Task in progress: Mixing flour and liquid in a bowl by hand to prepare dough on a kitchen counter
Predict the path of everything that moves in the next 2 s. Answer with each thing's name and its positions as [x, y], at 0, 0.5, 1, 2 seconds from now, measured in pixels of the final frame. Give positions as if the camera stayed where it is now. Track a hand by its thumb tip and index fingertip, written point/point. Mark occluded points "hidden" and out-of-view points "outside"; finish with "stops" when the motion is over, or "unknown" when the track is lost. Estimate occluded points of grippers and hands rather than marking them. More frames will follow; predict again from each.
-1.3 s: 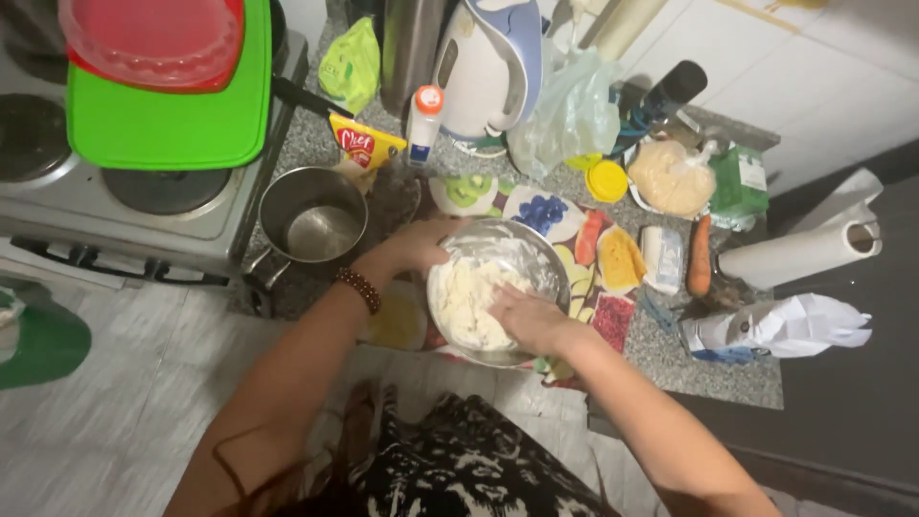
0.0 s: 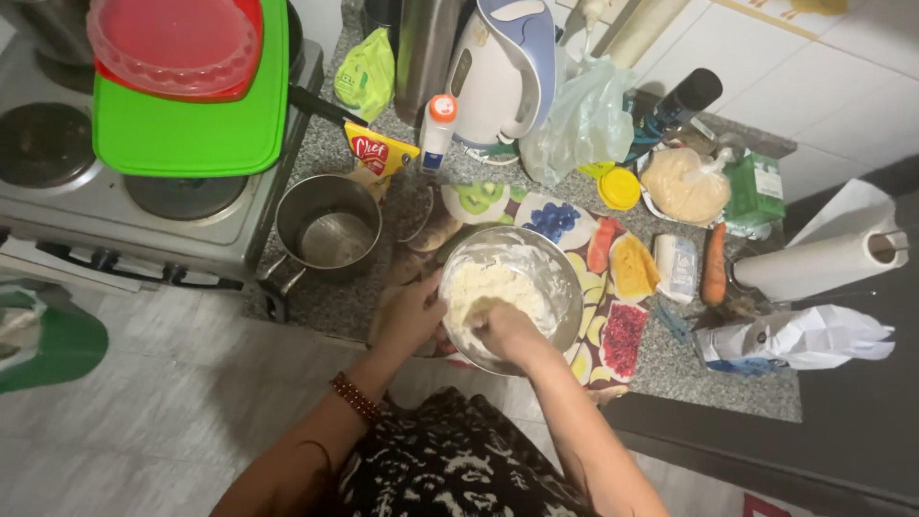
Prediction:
small steel pot with handle: [327, 224] [327, 224] [327, 224] [440, 236]
left hand: [446, 302]/[442, 266] [430, 302]/[425, 277] [237, 275]/[278, 276] [417, 240]/[389, 278]
right hand: [469, 330]/[473, 324] [528, 303]/[541, 304] [477, 294]/[473, 280] [519, 333]/[516, 322]

